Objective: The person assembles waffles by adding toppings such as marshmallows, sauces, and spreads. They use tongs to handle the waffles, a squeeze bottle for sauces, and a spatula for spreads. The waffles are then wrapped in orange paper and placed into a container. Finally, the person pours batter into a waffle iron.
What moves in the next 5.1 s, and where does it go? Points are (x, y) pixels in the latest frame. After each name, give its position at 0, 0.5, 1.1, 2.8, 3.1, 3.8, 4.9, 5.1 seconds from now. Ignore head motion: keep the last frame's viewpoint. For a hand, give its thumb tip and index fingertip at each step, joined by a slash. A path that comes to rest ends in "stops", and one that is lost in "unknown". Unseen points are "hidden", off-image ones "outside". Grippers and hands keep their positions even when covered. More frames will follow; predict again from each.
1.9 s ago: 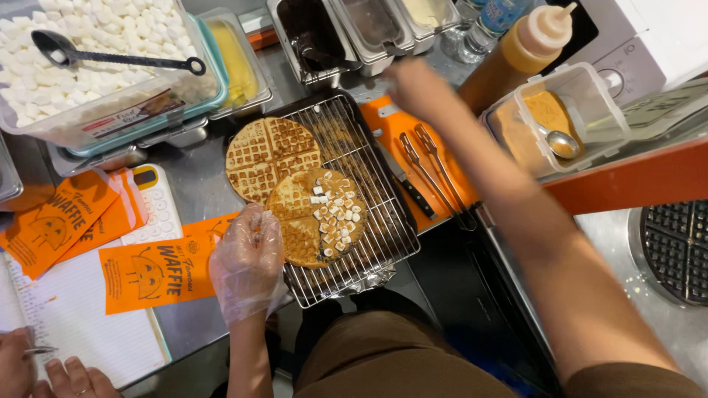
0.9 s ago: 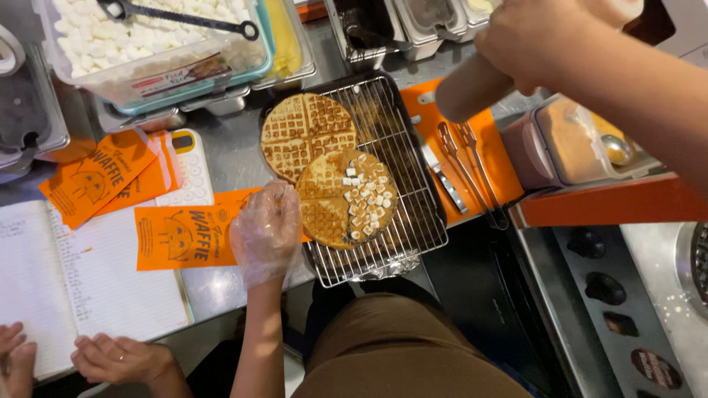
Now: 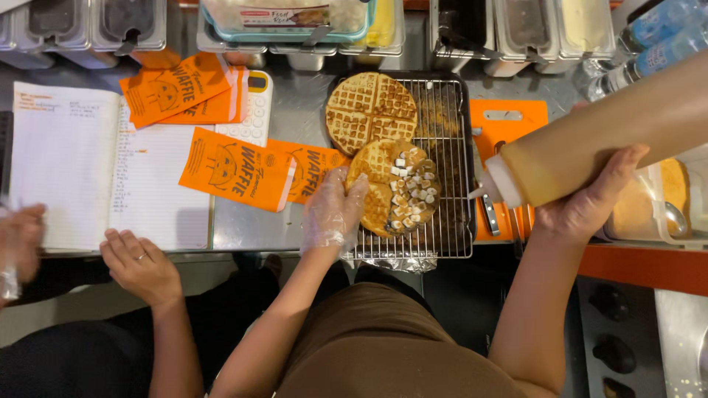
squeeze bottle of brown sauce: (614, 127) (588, 125) (533, 128) (537, 114) (526, 114) (501, 90) (526, 83) (536, 85)
marshmallow-topped waffle: (393, 188) (397, 214) stops
left hand: (363, 180)/(347, 168) (346, 202)/(334, 221) (371, 171)/(375, 163) (377, 171)/(383, 146) (401, 168)/(388, 128) (437, 162)/(439, 103) (457, 154)/(461, 98) (463, 154)/(465, 96)
right hand: (635, 151)/(610, 118) (560, 128)/(593, 109) (508, 132)/(536, 114) (473, 135)/(506, 103) (461, 138)/(491, 113) (429, 139)/(464, 99) (445, 136)/(482, 86) (452, 133)/(490, 84)

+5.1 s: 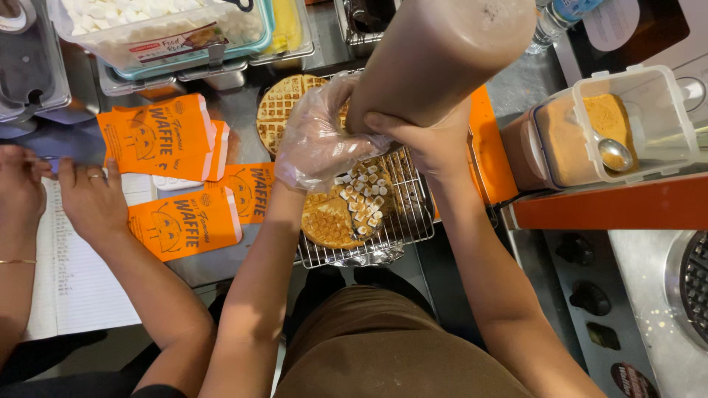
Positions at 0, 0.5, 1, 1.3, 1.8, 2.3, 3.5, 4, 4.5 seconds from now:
squeeze bottle of brown sauce: (437, 61) (431, 71) (424, 74) (419, 78) (438, 79) (464, 85) (464, 112) (469, 120) (466, 129)
left hand: (387, 145)/(378, 83) (389, 166)/(368, 86) (406, 166)/(379, 95) (409, 168)/(381, 96) (426, 164)/(410, 90) (442, 170)/(425, 98) (440, 197)/(419, 136) (449, 202)/(431, 152) (454, 214)/(438, 164)
right hand: (372, 125)/(399, 66) (367, 133)/(390, 77) (369, 139)/(401, 71) (365, 139)/(390, 84) (387, 134)/(416, 76) (403, 139)/(432, 91) (402, 174)/(434, 112) (410, 181)/(442, 121) (413, 194)/(454, 118)

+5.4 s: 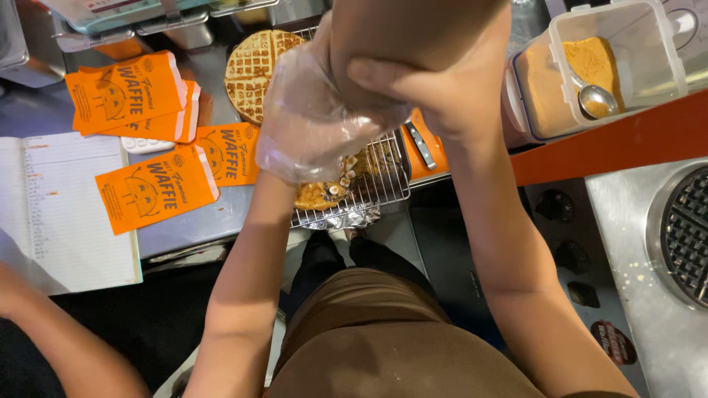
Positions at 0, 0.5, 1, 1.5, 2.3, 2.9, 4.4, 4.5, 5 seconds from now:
squeeze bottle of brown sauce: (409, 33) (394, 15) (381, 15) (356, 18) (320, 50) (342, 73) outside outside outside
left hand: (410, 116)/(389, 31) (399, 100)/(371, 10) (390, 93)/(356, 14) (379, 88)/(344, 31) (329, 153)/(270, 82) (353, 185)/(293, 104) (354, 93)/(303, 13) (342, 83)/(296, 4) (321, 69)/(276, 6)
right hand: (365, 75)/(397, 9) (353, 62)/outside (343, 65)/outside (326, 57)/outside (295, 109)/outside (309, 163)/(332, 57) (294, 70)/outside (283, 58)/outside (265, 23)/outside

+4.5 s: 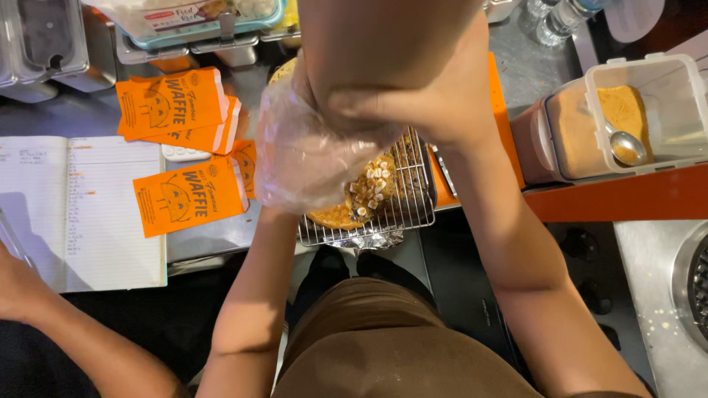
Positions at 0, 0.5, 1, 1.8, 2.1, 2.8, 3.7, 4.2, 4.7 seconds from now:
squeeze bottle of brown sauce: (385, 44) (357, 13) (395, 20) (461, 100) (457, 93) (534, 36) (592, 20) (575, 25) (575, 25)
marshmallow-topped waffle: (356, 193) (356, 193) (356, 193) (349, 188) (351, 180) (365, 155) (384, 175) (359, 153) (377, 183)
metal tongs: hidden hidden hidden hidden hidden (465, 136) (465, 136) (469, 136) (443, 184)
left hand: (395, 134)/(359, 64) (370, 116)/(334, 60) (408, 108)/(380, 47) (331, 208)/(291, 213) (334, 194)/(314, 189) (419, 189)/(394, 145) (400, 158)/(377, 128) (407, 158)/(394, 126) (391, 147)/(369, 131)
right hand: (347, 111)/(391, 1) (329, 77)/outside (357, 82)/outside (467, 79)/(446, 79) (476, 76)/(441, 77) (551, 41)/(534, 21) (569, 41)/(542, 11) (472, 146)/(488, 125) (456, 212)/(463, 190)

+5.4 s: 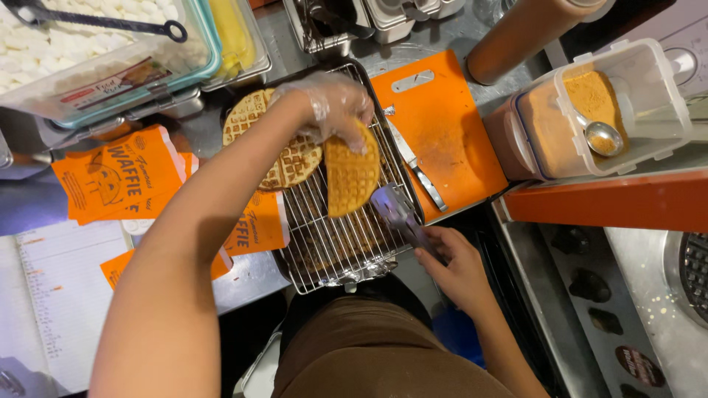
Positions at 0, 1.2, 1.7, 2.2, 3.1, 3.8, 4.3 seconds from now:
marshmallow-topped waffle: (352, 169) (352, 131) stops
plain round waffle: (277, 144) (280, 128) (326, 239) stops
metal tongs: (404, 221) (371, 166) (370, 163) (365, 174) stops
left hand: (357, 152)/(360, 128) (259, 119)/(248, 108) (320, 214)/(318, 202) (327, 247)/(349, 232) (322, 336)/(370, 294) (339, 391)/(373, 353) (373, 331)/(377, 314)
right hand: (417, 253)/(422, 232) (388, 190)/(393, 170) (387, 194)/(394, 168) (370, 241)/(367, 225) (418, 302)/(412, 303) (445, 293)/(440, 301) (387, 293)/(388, 287)

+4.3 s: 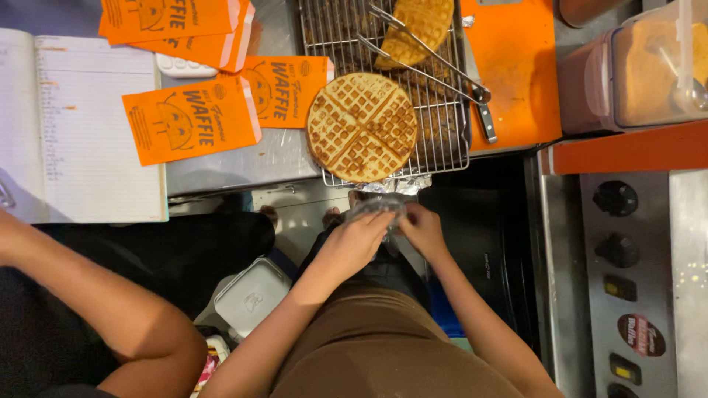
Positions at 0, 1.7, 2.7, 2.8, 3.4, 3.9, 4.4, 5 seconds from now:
left hand: (384, 233)/(391, 218) outside unknown
right hand: (396, 214)/(397, 209) outside outside outside outside outside outside outside

